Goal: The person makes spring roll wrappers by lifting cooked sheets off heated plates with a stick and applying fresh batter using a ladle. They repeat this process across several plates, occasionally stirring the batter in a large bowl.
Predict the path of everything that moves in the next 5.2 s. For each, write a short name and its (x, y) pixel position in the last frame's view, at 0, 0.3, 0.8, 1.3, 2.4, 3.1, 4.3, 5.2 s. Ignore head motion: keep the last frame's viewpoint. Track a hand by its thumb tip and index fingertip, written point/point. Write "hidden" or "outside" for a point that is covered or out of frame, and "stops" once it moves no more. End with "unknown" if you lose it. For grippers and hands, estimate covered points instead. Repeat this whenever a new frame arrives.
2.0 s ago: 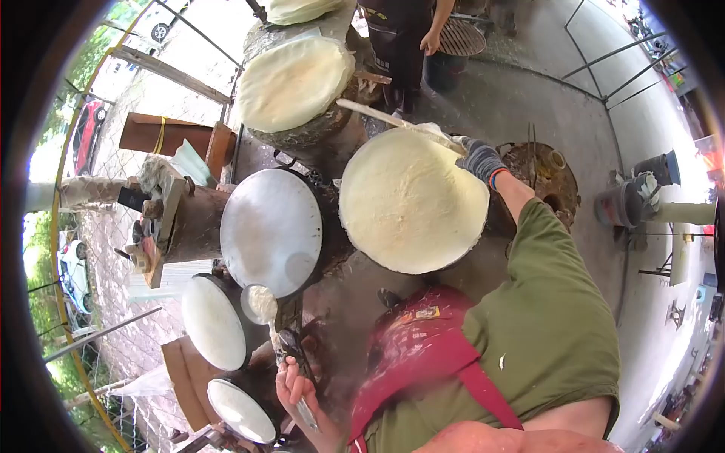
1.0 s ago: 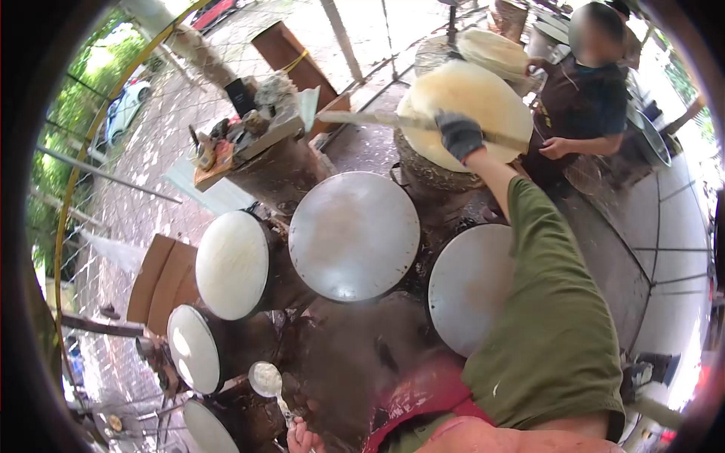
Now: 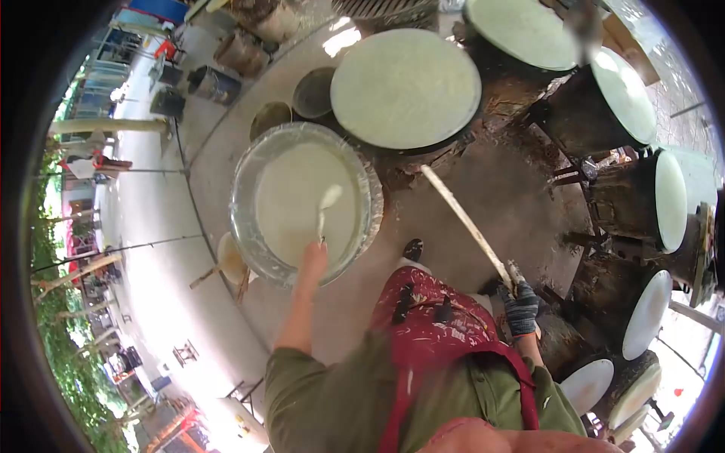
metal ladle: (323, 217) (326, 197) (337, 273) (257, 278) (571, 447) (624, 405) (626, 385) (620, 378)
long wooden stick: (478, 238) (444, 234) (395, 304) (479, 303) (522, 447) (549, 423) (561, 421) (572, 409)
left hand: (324, 242)/(319, 248) (323, 216)/(318, 222) (337, 290)/(344, 296) (252, 291)/(268, 297) (568, 446)/(560, 447) (609, 405)/(609, 402) (609, 391)/(607, 391) (607, 382)/(607, 377)
right hand: (506, 287)/(514, 267) (471, 285)/(478, 263) (420, 342)/(418, 329) (471, 364)/(482, 344) (505, 445)/(508, 447) (542, 424)/(540, 422) (545, 426)/(543, 423) (551, 427)/(552, 422)

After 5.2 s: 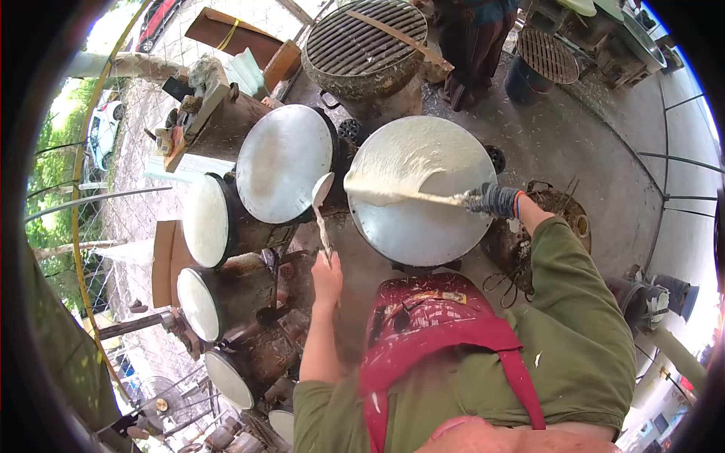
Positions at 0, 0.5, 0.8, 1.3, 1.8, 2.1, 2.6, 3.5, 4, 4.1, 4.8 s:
metal ladle: (322, 224) (351, 249) (383, 283) (273, 286) (310, 293) (331, 299) (339, 301) (422, 186) (412, 244) (417, 249) (260, 165)
long wooden stick: (428, 197) (435, 217) (460, 244) (409, 247) (455, 238) (476, 234) (473, 179) (486, 257) (445, 261) (440, 264) (352, 176)
left hand: (336, 255)/(333, 260) (348, 280)/(340, 281) (368, 311)/(363, 309) (287, 318)/(289, 320) (328, 327)/(329, 328) (351, 332)/(352, 332) (357, 332)/(360, 336) (426, 194)/(427, 204) (419, 249)/(424, 254) (418, 251)/(420, 255) (263, 172)/(271, 180)
right hand: (471, 212)/(467, 206) (475, 227)/(478, 227) (466, 283)/(457, 273) (404, 269)/(407, 272) (457, 267)/(455, 272) (485, 254)/(489, 251) (493, 202)/(502, 195) (494, 277)/(490, 281) (449, 283)/(446, 292) (447, 287)/(444, 294) (361, 223)/(368, 209)

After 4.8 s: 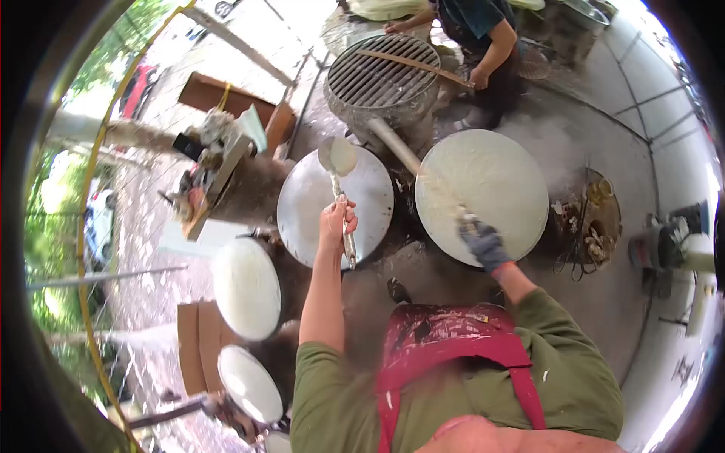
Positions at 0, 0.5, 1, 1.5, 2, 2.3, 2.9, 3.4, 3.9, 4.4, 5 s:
metal ladle: (338, 193) (247, 215) (253, 258) (264, 271) (271, 280) (274, 287) (274, 254) (320, 289) (246, 315) (264, 323) (285, 314)
long wooden stick: (436, 189) (347, 214) (367, 190) (351, 198) (338, 209) (334, 204) (341, 172) (376, 229) (333, 275) (367, 235) (376, 236)
left hand: (344, 200)/(352, 208) (269, 231)/(269, 233) (270, 284)/(273, 285) (281, 292)/(285, 295) (288, 300)/(290, 305) (292, 306)/(294, 312) (286, 274)/(284, 280) (322, 321)/(319, 323) (261, 339)/(265, 341) (287, 346)/(289, 346) (308, 333)/(314, 334)
right hand: (458, 232)/(459, 217) (352, 232)/(361, 231) (373, 207)/(381, 202) (371, 205)/(375, 207) (371, 202)/(368, 200) (364, 198)/(364, 196) (367, 173)/(365, 169) (398, 232)/(393, 225) (321, 274)/(330, 275) (373, 250)/(382, 248) (397, 247)/(398, 239)

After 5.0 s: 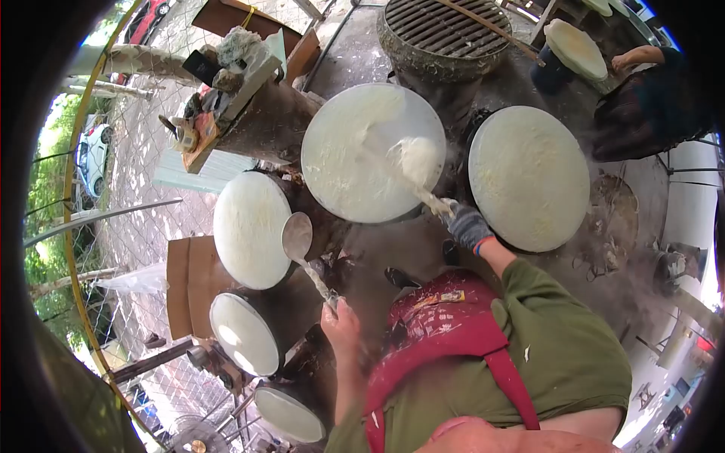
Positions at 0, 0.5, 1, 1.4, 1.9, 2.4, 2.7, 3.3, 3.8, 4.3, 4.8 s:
metal ladle: (313, 275) (309, 303) (304, 284) (308, 279) (322, 226) (342, 213) (347, 216) (297, 285) (287, 445) outside outside
long wooden stick: (421, 194) (398, 84) (434, 185) (438, 171) (421, 179) (407, 208) (424, 207) (391, 231) (285, 360) (309, 439) outside
left hand: (339, 299)/(345, 302) (341, 325)/(347, 327) (329, 305)/(336, 307) (334, 299)/(339, 302) (337, 236)/(342, 244) (356, 218)/(358, 221) (357, 216)/(358, 219) (299, 305)/(310, 302) (299, 449)/(301, 446) outside outside
right hand: (444, 212)/(445, 202) (415, 91)/(419, 81) (447, 194)/(443, 201) (447, 180)/(444, 185) (442, 194)/(438, 192) (419, 218)/(417, 225) (444, 218)/(446, 223) (431, 242)/(429, 237) (311, 367)/(301, 352) (306, 429)/(299, 429) (308, 445)/(308, 446)

